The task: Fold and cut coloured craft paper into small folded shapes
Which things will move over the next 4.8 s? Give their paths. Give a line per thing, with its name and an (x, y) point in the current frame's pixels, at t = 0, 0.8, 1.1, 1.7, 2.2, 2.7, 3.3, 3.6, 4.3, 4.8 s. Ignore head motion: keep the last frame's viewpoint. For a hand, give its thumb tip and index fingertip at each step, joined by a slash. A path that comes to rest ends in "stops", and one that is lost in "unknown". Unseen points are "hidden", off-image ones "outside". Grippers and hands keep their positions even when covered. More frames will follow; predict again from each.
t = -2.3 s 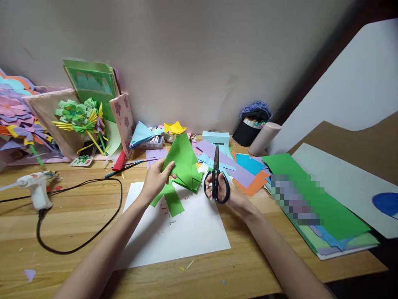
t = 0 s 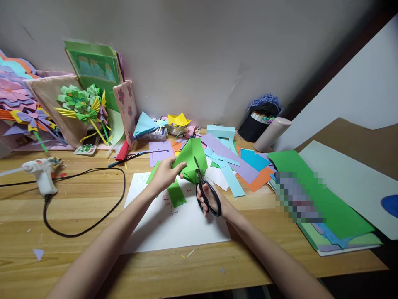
black-handled scissors: (203, 186) (200, 192) (200, 192) (198, 191) (200, 190) (202, 192) (203, 192) (198, 196) (205, 197) (204, 198)
folded green paper: (190, 159) (189, 161) (189, 162) (188, 164) (190, 167) (190, 168) (192, 168) (188, 174) (189, 181) (189, 182)
left hand: (188, 163)/(185, 166) (183, 160)/(178, 171) (183, 160)/(177, 171) (183, 161)/(176, 171) (189, 163)/(182, 175) (191, 163)/(183, 175) (193, 164)/(185, 176) (184, 160)/(180, 173) (190, 165)/(186, 178) (191, 165)/(186, 178)
right hand: (204, 184)/(198, 195) (203, 190)/(197, 200) (201, 190)/(197, 200) (203, 190)/(195, 201) (204, 187)/(193, 198) (199, 188)/(195, 198) (200, 189)/(196, 197) (203, 190)/(193, 205) (205, 189)/(200, 209) (204, 190)/(196, 204)

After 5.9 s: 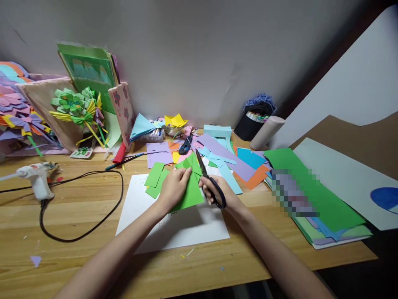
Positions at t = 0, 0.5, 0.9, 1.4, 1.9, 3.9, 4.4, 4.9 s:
black-handled scissors: (207, 179) (225, 167) (234, 175) stops
folded green paper: (190, 184) (188, 172) (189, 172) (181, 176) (166, 175) hidden (176, 171) (157, 162)
green paper triangle: hidden hidden hidden hidden (193, 164) (193, 164) (193, 164) (192, 178)
green paper offcut strip: hidden hidden (204, 170) (223, 169) stops
left hand: (191, 169)/(188, 183) (179, 163)/(172, 163) (186, 168)/(177, 167) (171, 161)/(171, 170) (159, 172)/(157, 171) unknown
right hand: (201, 177)/(203, 188) (223, 167)/(226, 170) (209, 176)/(215, 182) (190, 177)/(196, 169) (184, 181)/(188, 174) (196, 168)/(201, 169) (175, 180)/(181, 185) (204, 176)/(195, 173)

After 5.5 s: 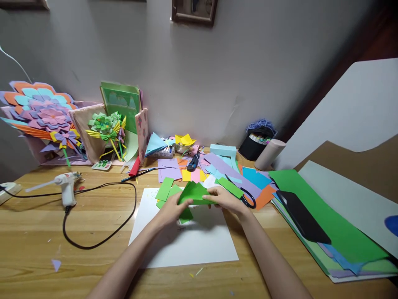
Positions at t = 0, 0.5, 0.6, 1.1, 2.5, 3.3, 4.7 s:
folded green paper: (195, 194) (191, 193) (190, 197) (188, 190) (155, 142) stops
bunch of green paper scraps: (167, 194) (167, 194) (167, 194) (167, 194) (167, 194) (173, 195) (185, 174)
left hand: (192, 201)/(192, 201) (186, 200)/(185, 203) (188, 204)/(185, 202) (181, 194)/(182, 191) (150, 151)/(153, 146) (170, 185)/(165, 168) (200, 181)/(199, 172)
right hand: (201, 197)/(210, 203) (200, 196)/(197, 192) (199, 200)/(196, 197) (192, 189)/(194, 190) (151, 143)/(150, 146) (214, 188)/(213, 187) (222, 184)/(217, 181)

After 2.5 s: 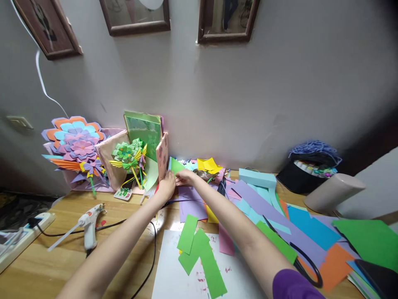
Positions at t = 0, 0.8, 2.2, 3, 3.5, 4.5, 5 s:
bunch of green paper scraps: (199, 253) (197, 246) (210, 214) stops
long purple paper strip: (280, 223) (280, 223) (280, 223) (274, 210) (297, 209) (251, 205) (251, 205)
left hand: (171, 180)/(174, 172) (195, 233)/(189, 205) (236, 234)/(233, 221) (227, 227)/(227, 219) (227, 229)/(229, 222) (285, 296)/(313, 296) unknown
right hand: (172, 170)/(171, 172) (254, 245)/(251, 239) (266, 238)/(257, 232) (298, 236)/(303, 234) (325, 237)/(322, 238) (277, 242)/(271, 232) (211, 229)/(203, 224)

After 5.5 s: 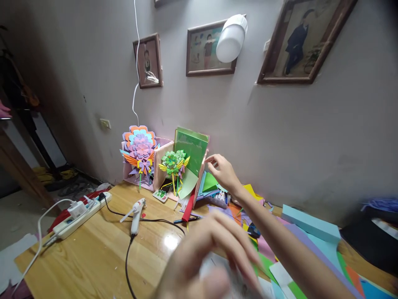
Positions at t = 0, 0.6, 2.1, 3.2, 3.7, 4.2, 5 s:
pale yellow paper sheet: hidden hidden (195, 137) (200, 113) (292, 201) (272, 285) (275, 291)
left hand: (208, 259)/(231, 248) (189, 190)/(190, 186) (194, 144)/(193, 147) (194, 144)/(195, 145) (233, 207)/(239, 202) (243, 287)/(240, 269) (236, 279)/(237, 267)
right hand: (210, 166)/(205, 165) (210, 174)/(207, 175) (192, 151)/(189, 152) (230, 110)/(229, 111) (356, 244)/(358, 247) outside outside

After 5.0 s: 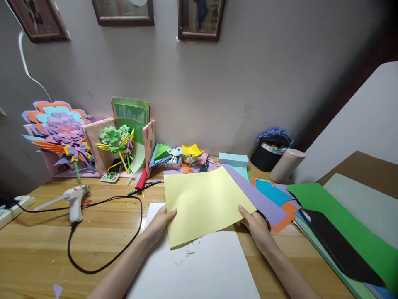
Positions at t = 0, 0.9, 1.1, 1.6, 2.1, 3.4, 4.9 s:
pale yellow paper sheet: (205, 205) (185, 205) (185, 206) (184, 206) (192, 219) (185, 228) (182, 228)
left hand: (179, 210)/(182, 204) (170, 200)/(180, 197) (173, 202)/(182, 200) (174, 203)/(182, 201) (179, 210)/(187, 209) (175, 207)/(178, 208) (174, 204)/(176, 208)
right hand: (238, 205)/(233, 199) (194, 238)/(173, 216) (193, 238)/(173, 216) (187, 241)/(171, 219) (199, 200)/(198, 194) (193, 210)/(191, 205) (203, 195)/(203, 201)

